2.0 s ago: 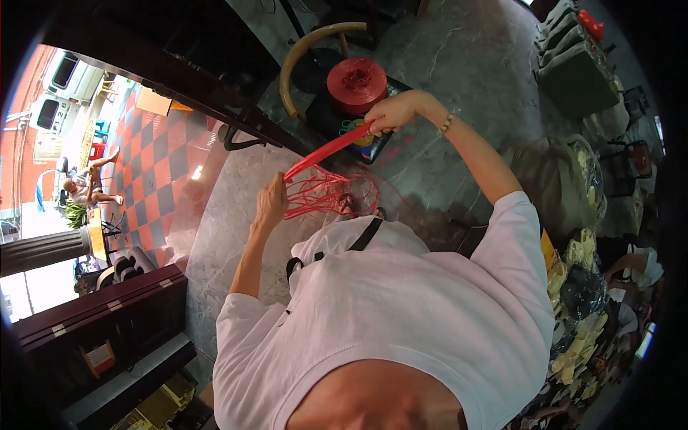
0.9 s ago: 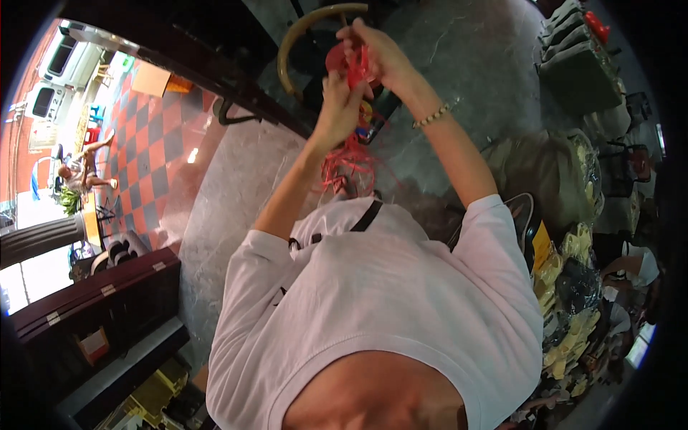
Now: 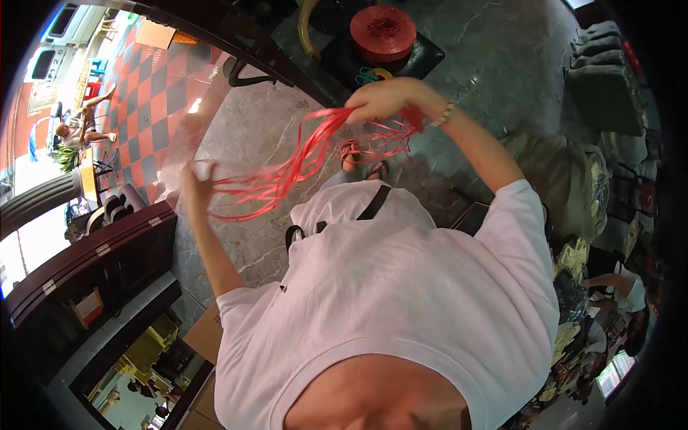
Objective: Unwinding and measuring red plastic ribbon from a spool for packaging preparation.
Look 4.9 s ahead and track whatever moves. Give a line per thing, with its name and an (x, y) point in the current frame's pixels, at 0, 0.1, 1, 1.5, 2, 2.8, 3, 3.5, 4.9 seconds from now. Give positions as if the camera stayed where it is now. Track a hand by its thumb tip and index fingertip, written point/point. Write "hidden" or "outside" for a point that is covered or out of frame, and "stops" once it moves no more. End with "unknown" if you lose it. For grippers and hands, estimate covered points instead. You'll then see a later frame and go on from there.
bundle of red plastic ribbon strands: (312, 145) (309, 134) (325, 122) (308, 117) (305, 112) (378, 97) (396, 99) (363, 88) (311, 107)
left hand: (217, 167)/(199, 163) (282, 152)/(268, 122) (322, 131)/(323, 109) (282, 137)/(274, 114) (260, 137)/(263, 127) (388, 51)/(396, 47) (406, 55)/(418, 69) (328, 5)/(341, 30) (292, 127)/(279, 91)
right hand: (353, 122)/(367, 120) (328, 134)/(342, 128) (340, 121)/(345, 115) (364, 105)/(370, 98) (410, 99)/(412, 98) (364, 19)/(366, 25) (363, 12)/(370, 16) (364, 14)/(326, 47) (345, 104)/(352, 98)

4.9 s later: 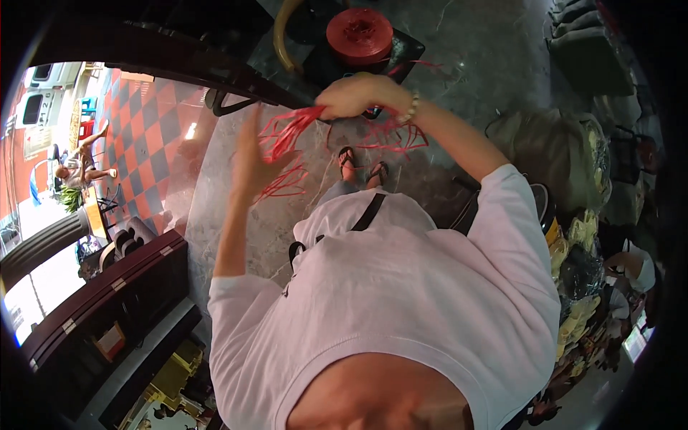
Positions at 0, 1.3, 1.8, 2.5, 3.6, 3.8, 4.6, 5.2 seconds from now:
bundle of red plastic ribbon strands: (296, 125) (319, 123) (335, 130) (397, 103) (320, 93) (316, 126) (321, 144) (275, 145)
left hand: (280, 148)/(262, 115) (302, 133)/(291, 109) (332, 80)/(337, 79) (416, 99)/(432, 101) (325, 102)/(325, 121) (258, 86)/(271, 98) (283, 160)/(267, 138) (185, 210)/(183, 206)
right hand: (328, 117)/(335, 109) (375, 97)/(378, 90) (382, 53)/(391, 54) (359, 59)/(373, 57) (384, 64)/(367, 44) (323, 142)/(308, 133) (346, 140)/(356, 134) (421, 95)/(421, 85)

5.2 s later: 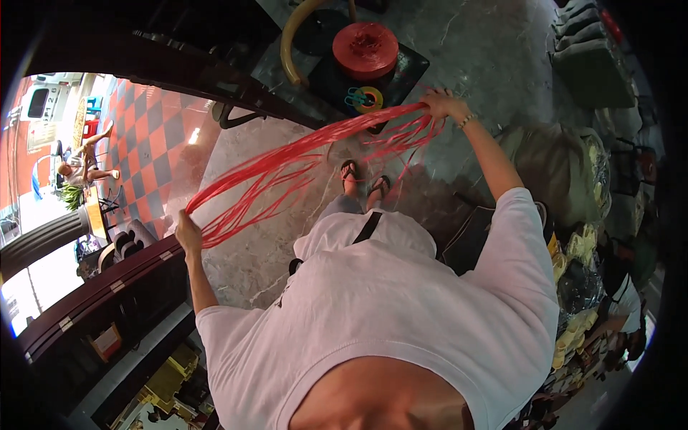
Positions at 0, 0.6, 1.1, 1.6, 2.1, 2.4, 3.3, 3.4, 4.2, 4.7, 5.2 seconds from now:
bundle of red plastic ribbon strands: (279, 158) (338, 129) (311, 139) (343, 145) (374, 104) (337, 137) (311, 178) (314, 163) (313, 140) (320, 133) (359, 154)
left hand: (188, 218)/(186, 214) (322, 139)/(329, 130) (281, 173)/(267, 142) (359, 99)/(365, 96) (392, 104)/(400, 122) (326, 77)/(338, 95) (234, 193)/(210, 182) (322, 177)/(312, 137) (298, 161)/(275, 118) (291, 145)/(294, 137) (378, 140)/(370, 100)
right hand: (424, 112)/(424, 101) (356, 131)/(361, 124) (390, 113)/(388, 107) (367, 82)/(364, 68) (350, 47)/(348, 45) (348, 49)/(329, 75) (361, 150)/(368, 149) (328, 165)/(330, 161) (384, 118)/(392, 115) (420, 111)/(424, 106) (370, 111)/(374, 107)

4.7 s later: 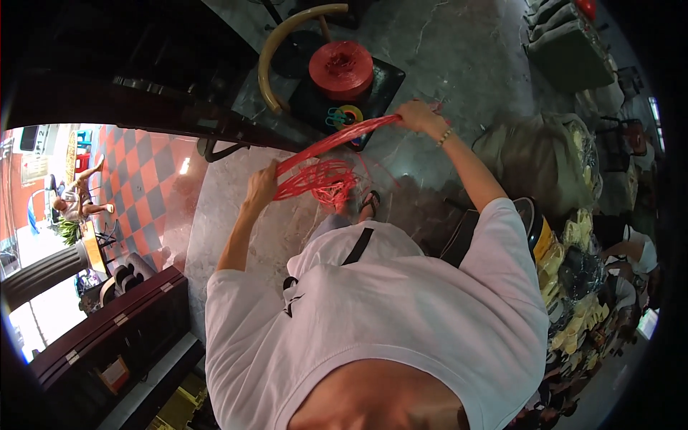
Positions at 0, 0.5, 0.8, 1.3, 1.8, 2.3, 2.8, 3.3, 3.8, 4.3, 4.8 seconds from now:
bundle of red plastic ribbon strands: (301, 159) (340, 175) (339, 172) (348, 157) (249, 200) (307, 185) (292, 184) (311, 171) (272, 172) (301, 166) (326, 177)
left hand: (275, 173)/(277, 166) (356, 159)/(344, 122) (336, 139)/(338, 127) (341, 115)/(346, 104) (94, 254)/(102, 262) (266, 214)/(242, 196) (207, 220)/(206, 213) (313, 185)/(305, 163) (262, 205)/(253, 183) (290, 181)/(284, 165) (327, 146)/(330, 142)
right hand: (395, 124)/(399, 119) (346, 132)/(349, 128) (369, 122)/(375, 110) (333, 44)/(323, 52) (345, 181)/(358, 187) (333, 179)/(349, 171) (373, 160)/(385, 159) (316, 176)/(324, 167) (353, 141)/(358, 134) (368, 133)/(368, 128) (360, 125)/(358, 109)

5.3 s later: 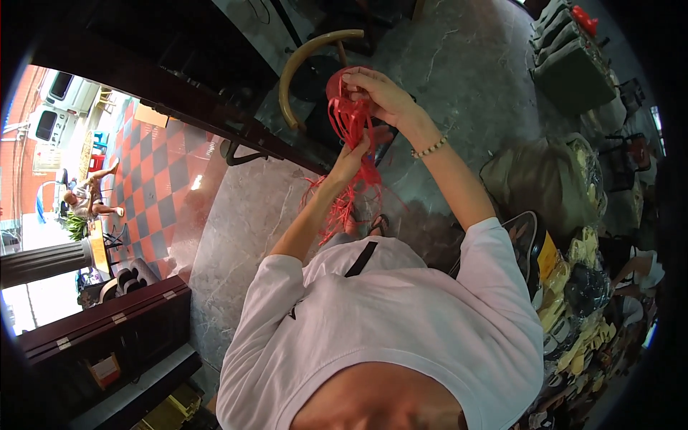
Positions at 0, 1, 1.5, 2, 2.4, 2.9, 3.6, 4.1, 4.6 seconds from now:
bundle of red plastic ribbon strands: (360, 161) (285, 190) (286, 248) (317, 212) (340, 190) (256, 191) (228, 168) (335, 171) (344, 173)
left hand: (367, 131)/(381, 132) (150, 224)/(160, 233) (110, 296)/(117, 307) (222, 251)/(212, 258) (320, 166)/(313, 183) (223, 206)/(218, 199) (189, 226)/(186, 217) (317, 193)/(298, 153) (343, 148)/(345, 140)
right hand: (347, 79)/(344, 78) (353, 181)/(360, 182) (363, 232)/(362, 225) (364, 180)/(375, 180) (353, 178)/(361, 176) (354, 157)/(364, 152) (371, 75)/(375, 69) (362, 158)/(364, 152) (401, 128)/(410, 123)

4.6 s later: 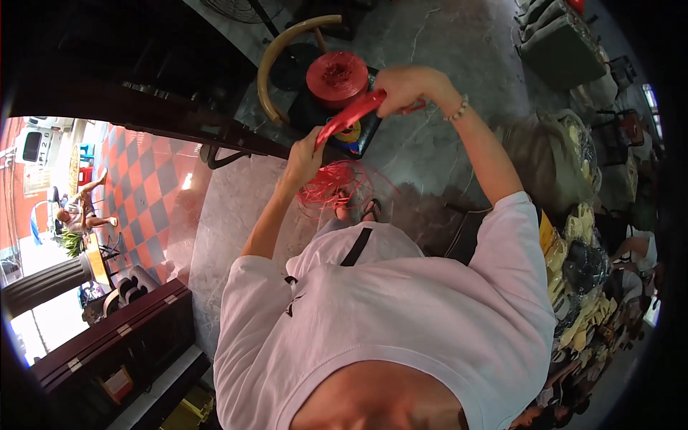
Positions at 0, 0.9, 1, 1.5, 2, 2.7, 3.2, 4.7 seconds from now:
bundle of red plastic ribbon strands: (328, 167) (311, 140) (298, 135) (245, 205) (290, 215) (282, 189) (302, 182) (317, 166)
left hand: (325, 140)/(327, 132) (316, 151)/(320, 168) (310, 148)/(310, 166) (126, 208)/(143, 220) (200, 260)/(189, 268) (204, 229)/(206, 216) (305, 186)/(292, 151) (317, 170)/(310, 151)
right hand: (384, 116)/(393, 110) (370, 116)/(365, 99) (358, 110)/(344, 92) (277, 185)/(300, 209) (340, 174)/(353, 169) (365, 148)/(371, 148) (312, 176)/(316, 169) (345, 151)/(346, 144)

